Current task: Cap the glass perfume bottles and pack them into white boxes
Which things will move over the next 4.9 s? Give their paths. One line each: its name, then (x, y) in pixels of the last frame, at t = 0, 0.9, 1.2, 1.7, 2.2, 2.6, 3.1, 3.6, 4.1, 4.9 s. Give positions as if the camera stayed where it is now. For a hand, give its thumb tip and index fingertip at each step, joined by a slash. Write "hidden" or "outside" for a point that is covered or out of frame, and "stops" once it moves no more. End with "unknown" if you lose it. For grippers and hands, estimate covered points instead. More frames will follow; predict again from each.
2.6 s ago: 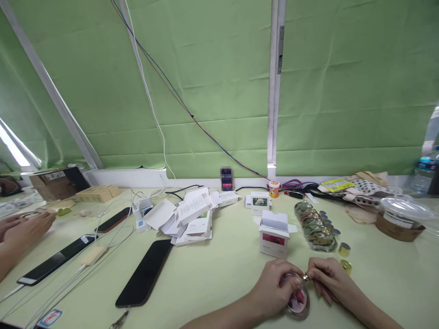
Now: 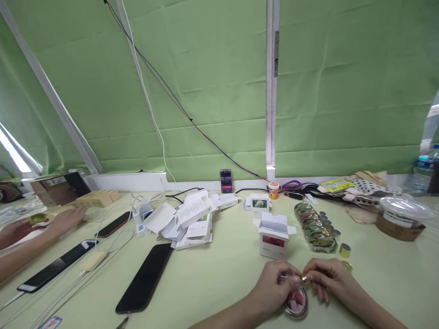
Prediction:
right hand: (303, 271)/(305, 283) (304, 270)/(305, 280) (304, 268)/(308, 285) (304, 270)/(304, 278) (302, 270)/(312, 285) (306, 270)/(304, 274) (302, 277)/(312, 284) (308, 271)/(303, 271) (304, 272)/(314, 287) (310, 270)/(307, 275)

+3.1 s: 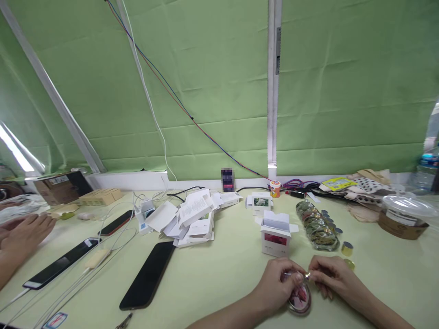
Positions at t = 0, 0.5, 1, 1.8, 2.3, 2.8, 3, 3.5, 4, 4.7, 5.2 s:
round glass perfume bottle with red petals: (299, 297) (299, 293) (300, 298) (299, 293) (300, 297) (301, 286) (306, 283) (303, 276) (304, 274) (304, 276) (304, 280)
gold bottle cap: (350, 264) (350, 264) (350, 264) (350, 264) (350, 264) (350, 264) (350, 264) (320, 254) (311, 249) (288, 208) (293, 220)
left hand: (300, 278)/(309, 276) (302, 274)/(307, 272) (302, 281)/(310, 277) (301, 276)/(308, 272) (302, 279)/(310, 275) (306, 275)/(306, 266) (315, 291)/(307, 269) (310, 282)/(302, 268) (311, 282)/(306, 267) (309, 284)/(305, 268) (314, 290)/(305, 267)
right hand: (304, 274)/(314, 282) (310, 269)/(305, 268) (306, 270)/(317, 285) (312, 268)/(309, 273) (308, 267)/(316, 281) (335, 252)/(326, 253) (351, 251)/(346, 246) (326, 253)/(318, 247) (319, 237)/(310, 234) (316, 229)/(310, 224) (271, 196)/(270, 189)

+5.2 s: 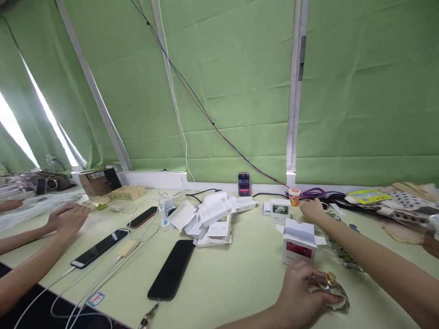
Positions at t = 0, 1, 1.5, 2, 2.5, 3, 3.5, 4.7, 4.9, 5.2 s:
round glass perfume bottle with red petals: (331, 293) (332, 290) (330, 289) (324, 283) (323, 281) (317, 286) (317, 285) (319, 270) (333, 257) (351, 246)
gold bottle cap: (317, 229) (334, 264) (329, 267) (321, 266) (322, 266) (319, 275) (324, 272) (325, 250) (351, 241) (383, 240)
white box with red flower picture: (299, 247) (299, 247) (299, 247) (299, 247) (299, 247) (299, 247) (301, 235) (301, 239) (304, 233) (314, 252)
left hand: (343, 306)/(333, 280) (336, 293)/(335, 278) (335, 293)/(320, 269) (325, 288)/(315, 256) (329, 289)/(317, 260) (277, 233)/(263, 217) (300, 250)/(279, 218) (290, 250)/(276, 216) (282, 247)/(291, 227) (287, 253)/(300, 238)
right hand: (290, 201)/(289, 194) (341, 262)/(332, 256) (335, 272)/(323, 259) (328, 290)/(311, 254) (332, 283)/(312, 253) (331, 288)/(312, 266) (334, 284)/(320, 262) (333, 261)/(324, 241) (354, 253)/(353, 231) (373, 250)/(394, 234)

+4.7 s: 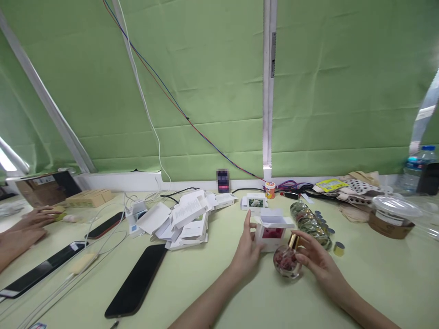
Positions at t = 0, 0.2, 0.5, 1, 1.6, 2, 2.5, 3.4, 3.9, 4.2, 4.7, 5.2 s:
round glass perfume bottle with red petals: (287, 261) (299, 247) (314, 235) (296, 247) (290, 248) (289, 249) (289, 250) (286, 247) (283, 246) hidden hidden hidden
gold bottle cap: (293, 241) (314, 231) (337, 227) (315, 248) (300, 247) (297, 250) (298, 252) (291, 249) (287, 247) (279, 236) (268, 227) (270, 231)
white box with red flower picture: (272, 233) (274, 227) (283, 245) (293, 255) (292, 255) (291, 256) (290, 257) (288, 256) (286, 255) (280, 244) (267, 238) (270, 242)
left hand: (263, 245)/(250, 213) (256, 243)/(263, 222) (260, 248)/(271, 233) (277, 265)/(286, 251) (269, 261)/(283, 247) (268, 260)/(280, 239) (266, 259)/(280, 244) (265, 258)/(278, 244) (265, 258)/(277, 242) (265, 249)/(270, 238) (265, 243)/(259, 225) (266, 243)/(257, 227)
right hand: (299, 251)/(292, 233) (316, 241)/(316, 221) (331, 236)/(346, 221) (320, 254)/(321, 247) (310, 257)/(297, 250) (307, 257)/(294, 252) (306, 257)/(296, 251) (301, 253)/(291, 248) (298, 254)/(286, 245) (290, 257)/(280, 235) (284, 236)/(274, 221) unknown

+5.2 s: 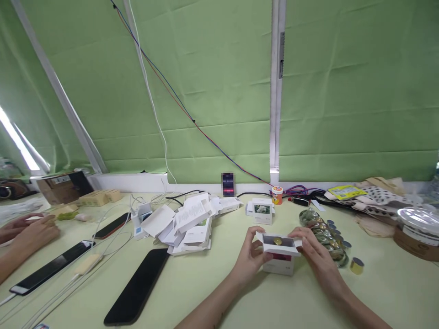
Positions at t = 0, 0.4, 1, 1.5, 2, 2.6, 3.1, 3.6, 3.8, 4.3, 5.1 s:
left hand: (274, 255)/(263, 235) (268, 254)/(276, 242) (264, 254)/(275, 243) (265, 251)/(271, 240) (267, 249)/(268, 241) (270, 254)/(274, 256) (272, 257)/(271, 248) (273, 259)/(275, 254) (273, 258)/(272, 250) (278, 259)/(269, 243) (277, 262)/(277, 261)

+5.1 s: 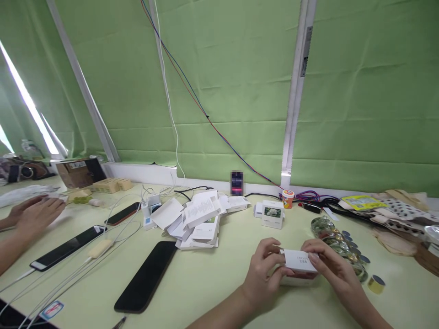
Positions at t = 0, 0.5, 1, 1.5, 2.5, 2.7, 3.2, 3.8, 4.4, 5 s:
white box with red flower picture: (298, 267) (298, 265) (297, 265) (297, 266) (289, 257) (290, 258) (284, 254) (287, 256) (287, 252) (276, 231)
left hand: (290, 268)/(290, 267) (291, 267)/(286, 255) (290, 269)/(282, 250) (292, 271)/(289, 255) (284, 249)/(275, 233) (286, 261)/(278, 233) (285, 275)/(274, 233) (278, 249)/(284, 247) (283, 260)/(273, 227) (270, 236)/(265, 215)
right hand: (311, 255)/(305, 257) (308, 252)/(302, 256) (308, 254)/(303, 258) (307, 248)/(301, 244) (297, 289)/(297, 232) (293, 281)/(297, 231) (312, 263)/(294, 231) (298, 261)/(292, 237) (302, 265)/(295, 230) (282, 235)/(281, 224)

